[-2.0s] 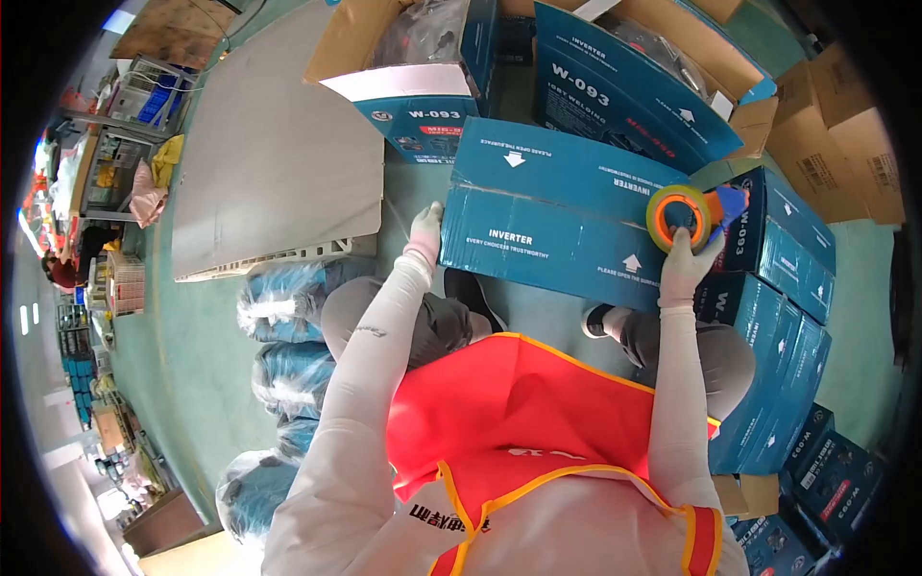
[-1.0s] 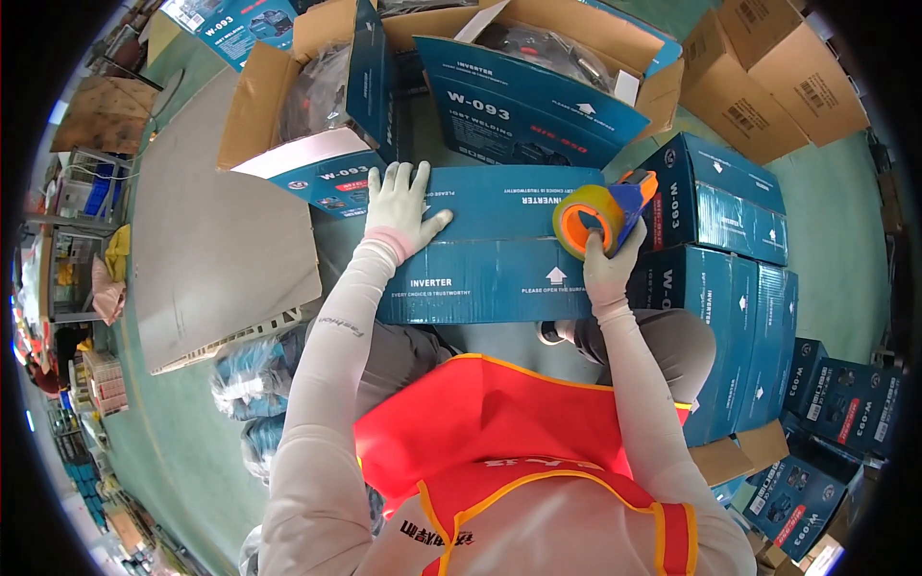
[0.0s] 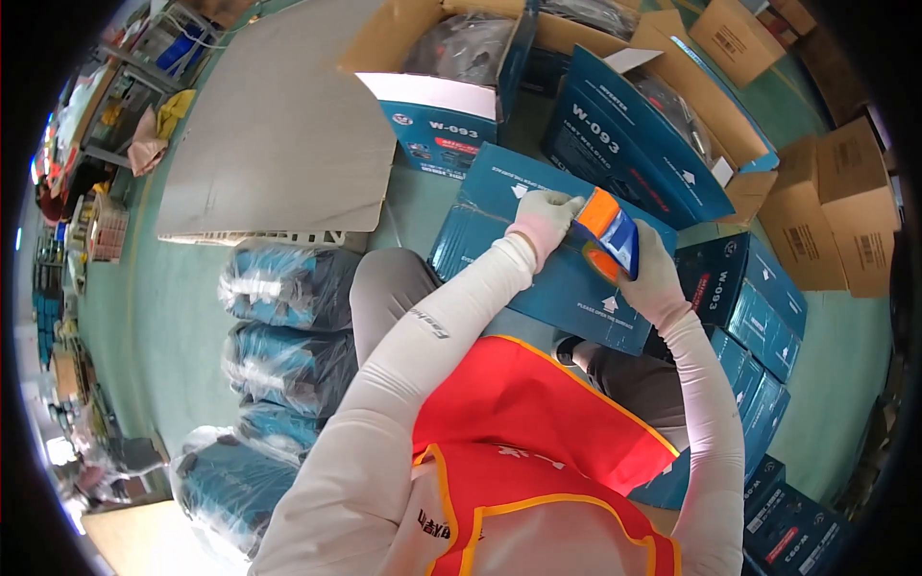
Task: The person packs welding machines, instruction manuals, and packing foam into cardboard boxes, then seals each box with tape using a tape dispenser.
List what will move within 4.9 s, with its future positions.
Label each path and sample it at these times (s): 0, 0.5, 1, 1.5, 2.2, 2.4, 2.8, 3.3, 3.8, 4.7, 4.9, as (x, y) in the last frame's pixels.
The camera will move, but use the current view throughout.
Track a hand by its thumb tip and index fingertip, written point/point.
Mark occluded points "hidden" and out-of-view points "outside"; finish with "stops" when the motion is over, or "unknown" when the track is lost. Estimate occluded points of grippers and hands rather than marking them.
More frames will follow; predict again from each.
teal inverter box with taped seam: (547, 252) (547, 252) (543, 251) (540, 243) (559, 254) (559, 252) (559, 254) (571, 254) (585, 256) (548, 234) (502, 226)
orange and blue tape dispenser: (608, 236) (582, 246) (572, 240) (572, 239) (581, 239) (577, 235) (579, 237) (690, 289) (685, 306) (667, 285) (660, 286)
left hand: (577, 197)/(574, 207) (399, 175)/(400, 186) (447, 234)/(430, 241) (444, 190)/(454, 209) (526, 177)/(546, 168) (522, 176)/(544, 166) (541, 165)/(546, 165) (545, 166)/(537, 161) (668, 266)/(657, 260) (614, 309)/(604, 290) (585, 301)/(591, 276)
right hand: (624, 265)/(633, 224) (619, 265)/(616, 226) (618, 265)/(610, 222) (610, 263)/(603, 225) (616, 259)/(611, 224) (613, 260)/(607, 221) (611, 258)/(609, 221) (702, 308)/(692, 266) (695, 332)/(687, 288) (623, 285)/(625, 278) (615, 280)/(617, 274)

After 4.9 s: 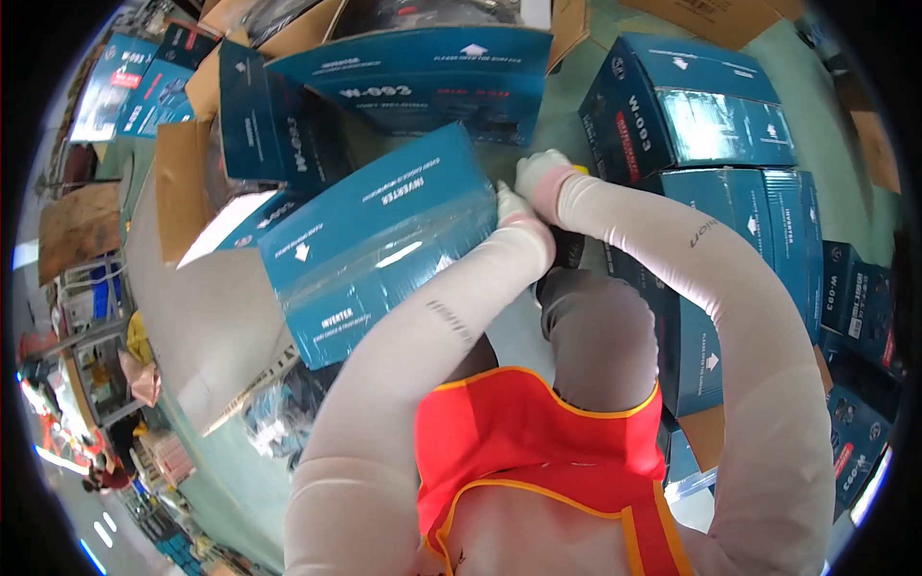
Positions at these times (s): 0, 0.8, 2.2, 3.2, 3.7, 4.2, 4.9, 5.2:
teal inverter box with taped seam: (386, 245) (396, 252) (402, 254) (404, 247) (394, 239) (394, 243) (450, 212) (450, 209)
orange and blue tape dispenser: (579, 170) (769, 268) stops
left hand: (521, 240)/(510, 210) (446, 228)/(443, 188) (289, 277)/(322, 263) (304, 287)/(332, 273) (308, 296)/(324, 281) (317, 299)/(340, 287) (372, 292)/(424, 284) (385, 273)/(418, 260)
right hand: (528, 201)/(528, 192) (780, 269)/(785, 259) (474, 129)/(489, 110) (460, 175)/(477, 126) (501, 239)/(532, 222) (464, 233)/(468, 173) (537, 146)/(574, 139) (543, 151)/(583, 143)

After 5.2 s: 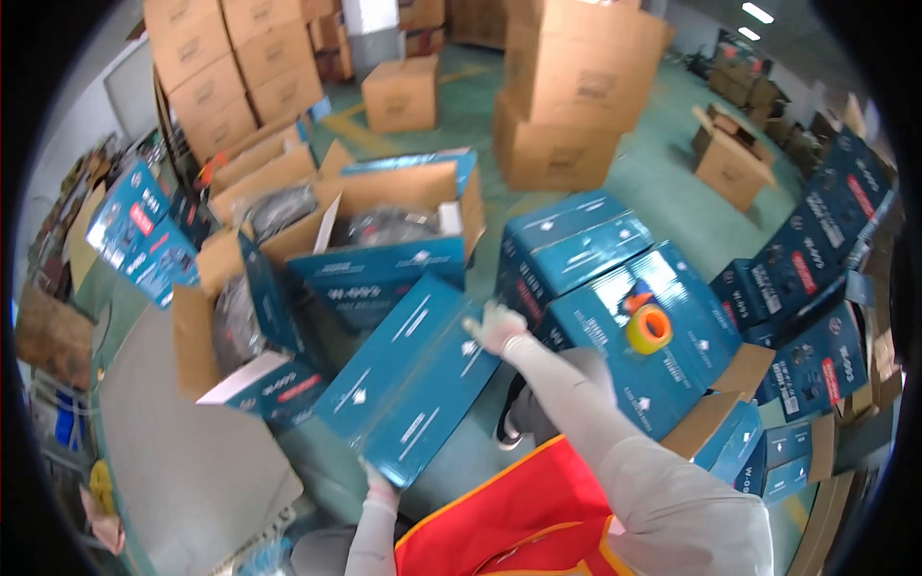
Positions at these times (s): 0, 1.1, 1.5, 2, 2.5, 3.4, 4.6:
orange and blue tape dispenser: (645, 321) (645, 321) (645, 321) (609, 278) (379, 387) (384, 401) (391, 375)
left hand: (365, 439)/(389, 427) (343, 443)/(335, 447) (354, 452)/(337, 451) (494, 419)/(451, 388) (372, 402)/(366, 391) (374, 414)/(347, 410) (513, 344)/(501, 326)
right hand: (465, 321)/(492, 308) (510, 415)/(510, 380) (666, 333)/(689, 313) (616, 286)/(614, 290) (499, 351)/(496, 324) (528, 265)/(525, 254) (559, 244)/(566, 242)

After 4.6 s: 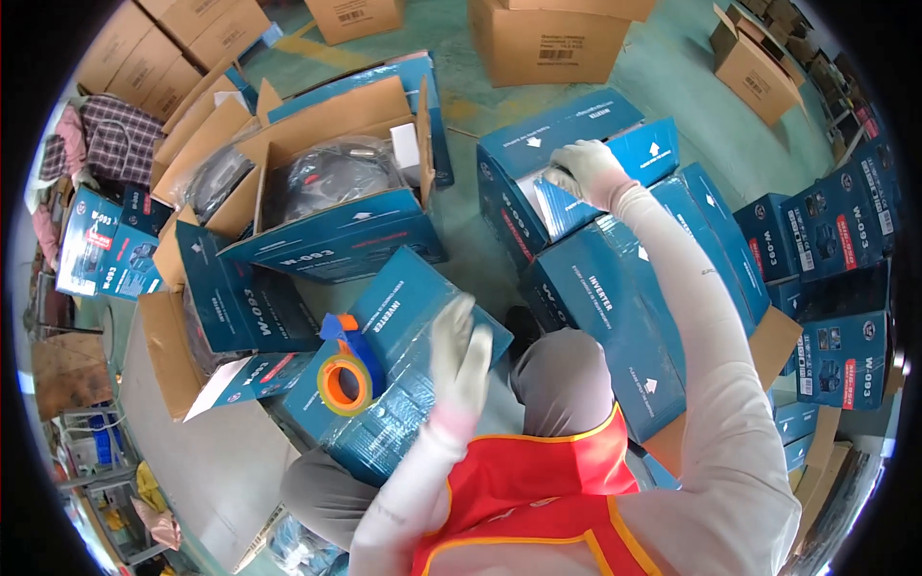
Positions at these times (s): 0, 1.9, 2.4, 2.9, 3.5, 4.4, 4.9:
teal inverter box with taped seam: (396, 367) (396, 367) (396, 367) (396, 367) (414, 317) (429, 378) (418, 372)
teal W-093 box with loose flaps: (573, 170) (387, 80) (845, 237) (750, 296) (771, 314) stops
open teal W-093 box with accessories: (339, 194) (339, 194) (339, 194) (339, 194) (339, 194) (338, 211) (301, 204)
left hand: (483, 334)/(469, 303) (421, 199)/(456, 177) (627, 229)/(645, 251) (294, 398)/(289, 375) (303, 399)/(329, 387) (322, 433)/(325, 429) (317, 424)/(323, 420)
right hand: (550, 171)/(561, 165) (688, 73)/(654, 44) unknown

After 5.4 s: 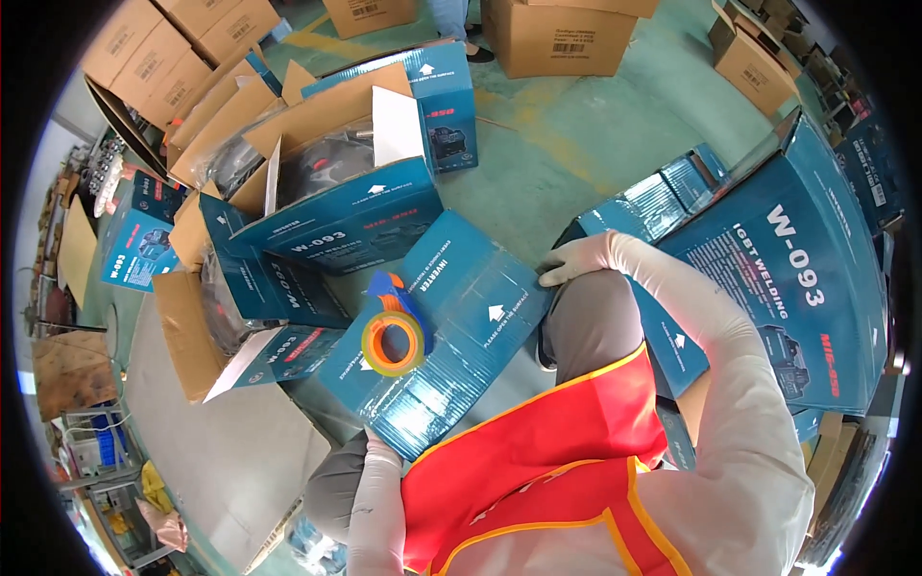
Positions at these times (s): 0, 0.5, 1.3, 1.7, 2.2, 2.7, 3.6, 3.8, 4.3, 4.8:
teal inverter box with taped seam: (436, 331) (474, 298) (489, 258) (543, 168) (543, 141) (540, 125) stops
open teal W-093 box with accessories: (341, 187) (341, 187) (341, 187) (341, 187) (341, 187) (341, 182) (356, 198) (378, 239) (395, 289) (405, 271)
left hand: (352, 409)/(379, 390) (421, 391)/(442, 372) (393, 324)/(413, 299) (492, 218)/(505, 222) (383, 189)/(346, 146) (307, 269)/(305, 250) (341, 273)/(338, 271) (366, 328)/(359, 324) (271, 366)/(274, 357) (375, 343)/(365, 295)
right hand: (546, 284)/(542, 265) (548, 219)/(545, 195) (543, 176)/(552, 160) (535, 257)/(535, 201) (575, 206)/(560, 159) (573, 164)/(567, 128) (447, 214)/(444, 215) (485, 263)/(482, 264) (501, 262)/(504, 266) (476, 234)/(456, 203)

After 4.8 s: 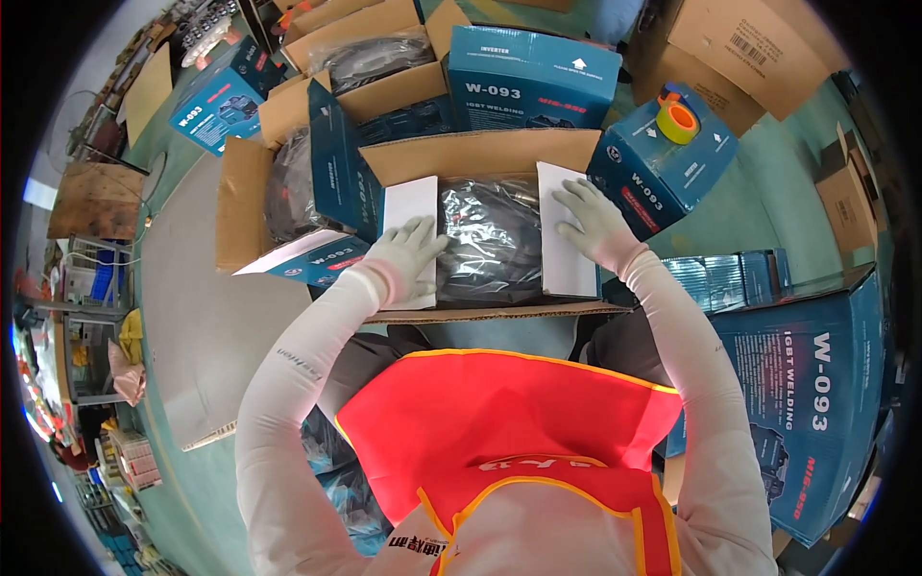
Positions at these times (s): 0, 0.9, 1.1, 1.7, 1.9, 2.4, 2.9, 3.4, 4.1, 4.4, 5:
open teal W-093 box with accessories: (490, 233) (491, 244) (491, 244) (491, 244) (491, 244) (496, 251) (503, 253) (489, 241) (489, 250) stops
black cable in clear plastic bag: (490, 240) (482, 247) (480, 248) (493, 251) (466, 266) (415, 290) (413, 276) (400, 264) (499, 259) (490, 256) (483, 255)
left hand: (431, 286)/(440, 239) (407, 233)/(411, 204) (381, 223)/(391, 208) (480, 218)/(491, 160) (429, 205)/(437, 196) (406, 212)/(393, 212) (401, 195)/(406, 199) (385, 209)/(397, 196) (473, 220)/(488, 191) (438, 232)/(443, 201) (454, 240)/(453, 200)
right hand: (567, 230)/(561, 194) (545, 241)/(545, 198) (539, 235)/(542, 189) (516, 180)/(494, 178) (558, 150)/(529, 154) (592, 158)/(579, 162) (592, 165)/(586, 174) (579, 183)/(580, 182) (555, 199)/(551, 198) (554, 274)/(531, 218) (520, 232)/(499, 196)

